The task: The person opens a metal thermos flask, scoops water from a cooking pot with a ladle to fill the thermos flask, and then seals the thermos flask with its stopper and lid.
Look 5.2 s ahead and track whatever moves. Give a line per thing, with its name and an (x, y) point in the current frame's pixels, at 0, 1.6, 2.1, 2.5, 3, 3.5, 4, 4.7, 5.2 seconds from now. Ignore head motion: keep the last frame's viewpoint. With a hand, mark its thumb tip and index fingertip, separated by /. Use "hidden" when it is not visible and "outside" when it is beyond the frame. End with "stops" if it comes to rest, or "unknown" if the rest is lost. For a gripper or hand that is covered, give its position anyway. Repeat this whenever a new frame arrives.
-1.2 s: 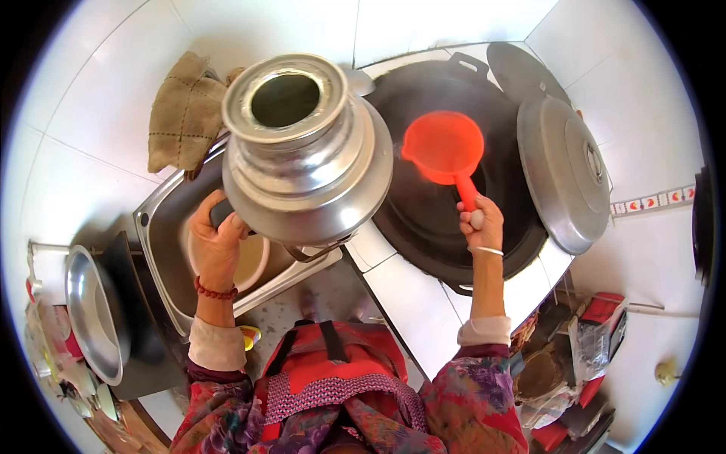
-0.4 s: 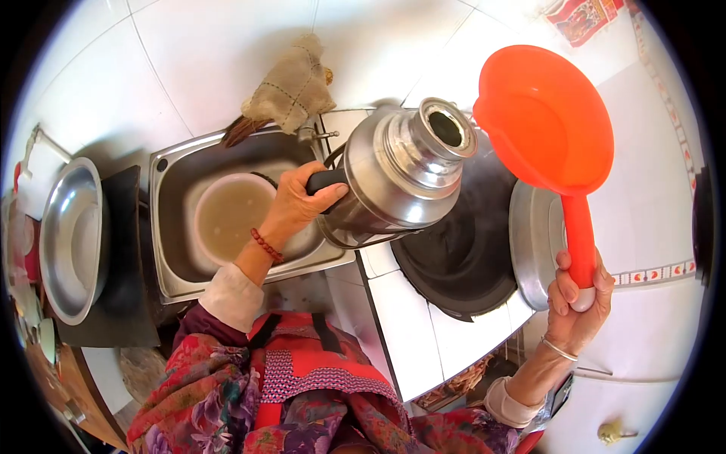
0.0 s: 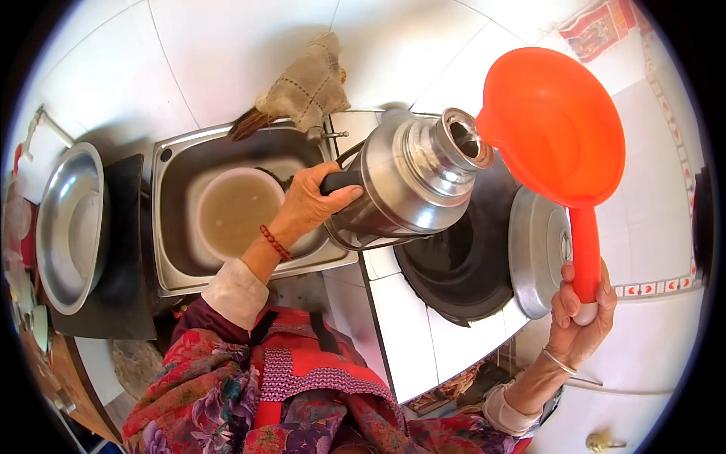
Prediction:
steel thermos flask: (399, 185) hidden (402, 183) (402, 182) (402, 182) (403, 182) (406, 183) (386, 175) (399, 179)
orange plastic ladle: (554, 132) (563, 122) (566, 116) (564, 113) (567, 108) (571, 105) (510, 190) (462, 231) (462, 188)
right hand: (608, 277)/(589, 246) (620, 280)/(600, 242) (618, 282)/(604, 240) (614, 285)/(602, 241) (605, 292)/(605, 241) (589, 306)/(606, 250) (519, 262)/(523, 248) (449, 249)/(453, 252) (477, 233)/(470, 227)

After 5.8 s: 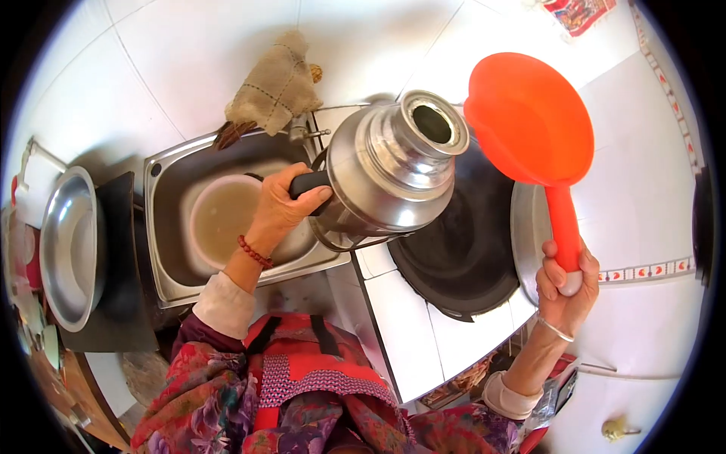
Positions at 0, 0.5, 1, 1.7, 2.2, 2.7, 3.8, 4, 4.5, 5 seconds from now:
steel thermos flask: (383, 177) (371, 179) (373, 180) (374, 179) (376, 179) (379, 182) (354, 187) (346, 195) (385, 172) (479, 200)
orange plastic ladle: (530, 123) (538, 106) (544, 110) (550, 108) (552, 106) (548, 140) (518, 331) (506, 330) stops
left hand: (328, 191)/(314, 191) (329, 191)/(314, 190) (330, 193)/(313, 191) (331, 192)/(313, 191) (330, 192)/(312, 189) (330, 191)/(308, 183) (313, 181)/(310, 179) (312, 183)/(313, 164) (330, 172)/(327, 171) (466, 188)/(448, 189)
right hand: (587, 248)/(567, 223) (608, 270)/(585, 231) (610, 276)/(589, 236) (616, 279)/(595, 237) (615, 277)/(595, 239) (585, 272)/(571, 244) (496, 363)/(495, 353) (485, 362)/(481, 350) (469, 376)/(460, 367) (461, 366)/(456, 359)

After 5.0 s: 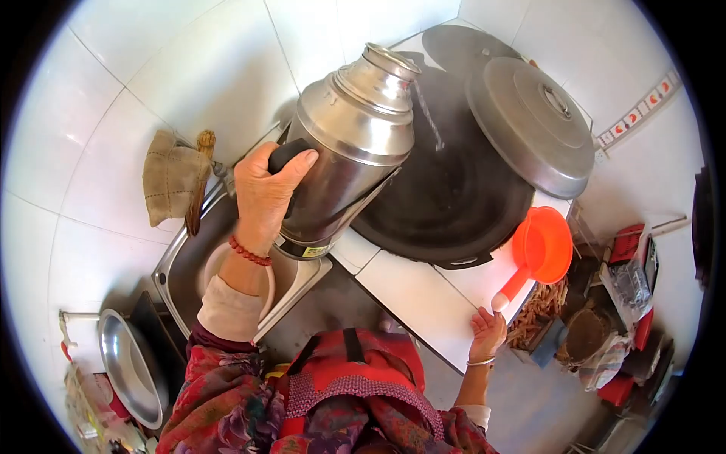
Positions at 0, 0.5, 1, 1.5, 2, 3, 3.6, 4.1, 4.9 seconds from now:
steel thermos flask: (340, 153) (294, 182) (261, 210) (236, 225) (188, 253) (199, 319) outside outside hidden
left hand: (312, 155)/(297, 169) (255, 216)/(249, 229) (230, 265)/(222, 255) (161, 279)/(165, 273) (233, 287)/(228, 277) (243, 328)/(238, 338) outside outside unknown
right hand: (501, 313)/(495, 307) (352, 323)/(348, 305) (290, 317)/(285, 306) (225, 348)/(204, 335) (152, 282)/(137, 253) (120, 268)/(128, 232) unknown

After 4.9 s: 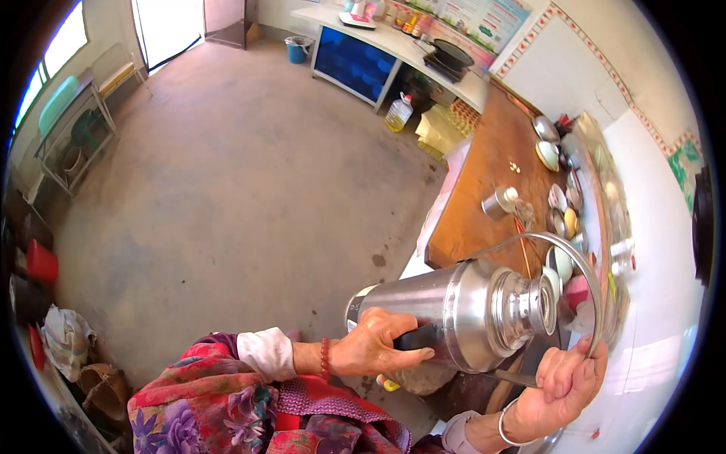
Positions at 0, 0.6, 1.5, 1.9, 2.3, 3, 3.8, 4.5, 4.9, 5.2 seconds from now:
steel thermos flask: (454, 318) (378, 117) (320, 2) outside outside outside outside outside stops
left hand: (427, 354)/(412, 341) (360, 143)/(347, 142) (309, 26)/(302, 28) (307, 11)/(302, 13) (314, 2)/(310, 4) outside outside outside outside outside
right hand: (594, 362)/(588, 332) (448, 44)/(437, 46) outside outside outside outside outside outside stops

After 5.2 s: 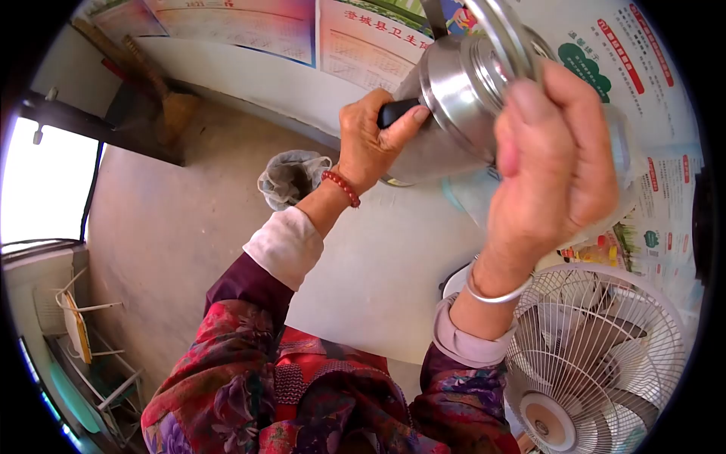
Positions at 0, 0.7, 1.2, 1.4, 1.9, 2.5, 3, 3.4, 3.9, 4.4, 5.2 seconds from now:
steel thermos flask: (448, 113) (481, 100) (465, 131) stops
left hand: (426, 111)/(394, 118) (296, 193)/(297, 191) (272, 235)/(276, 237) (303, 235)/(307, 237) (357, 352)/(360, 351) (426, 403)/(417, 405) (457, 431)/(455, 431) (478, 433)/(476, 433) outside/(503, 453) outside outside
right hand: (535, 87)/(520, 58) (351, 169)/(353, 156) (373, 322)/(376, 313) (365, 346)/(367, 340) (400, 385)/(402, 378) (423, 434)/(424, 430) (427, 451)/(430, 448) outside outside outside outside

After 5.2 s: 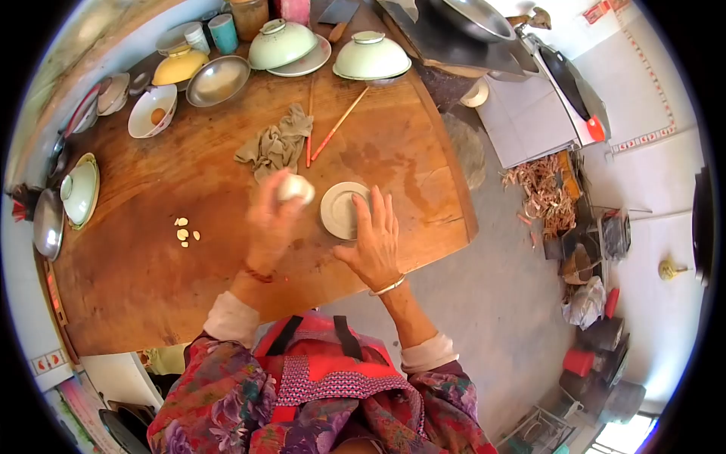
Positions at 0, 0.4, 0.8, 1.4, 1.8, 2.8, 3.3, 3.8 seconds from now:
white thermos stopper: (295, 190) (256, 209) (356, 237) (512, 392) (511, 409) outside outside outside
steel cup-shaped thermos lid: (345, 211) (350, 206) (434, 292) (458, 429) outside outside outside outside
left hand: (303, 201)/(292, 175) (253, 210)/(251, 192) (356, 237)/(363, 219) (520, 402)/(524, 385) (513, 418)/(520, 406) outside outside outside
right hand: (341, 247)/(358, 198) (350, 217)/(375, 178) (480, 300)/(456, 280) (479, 449)/(478, 435) unknown

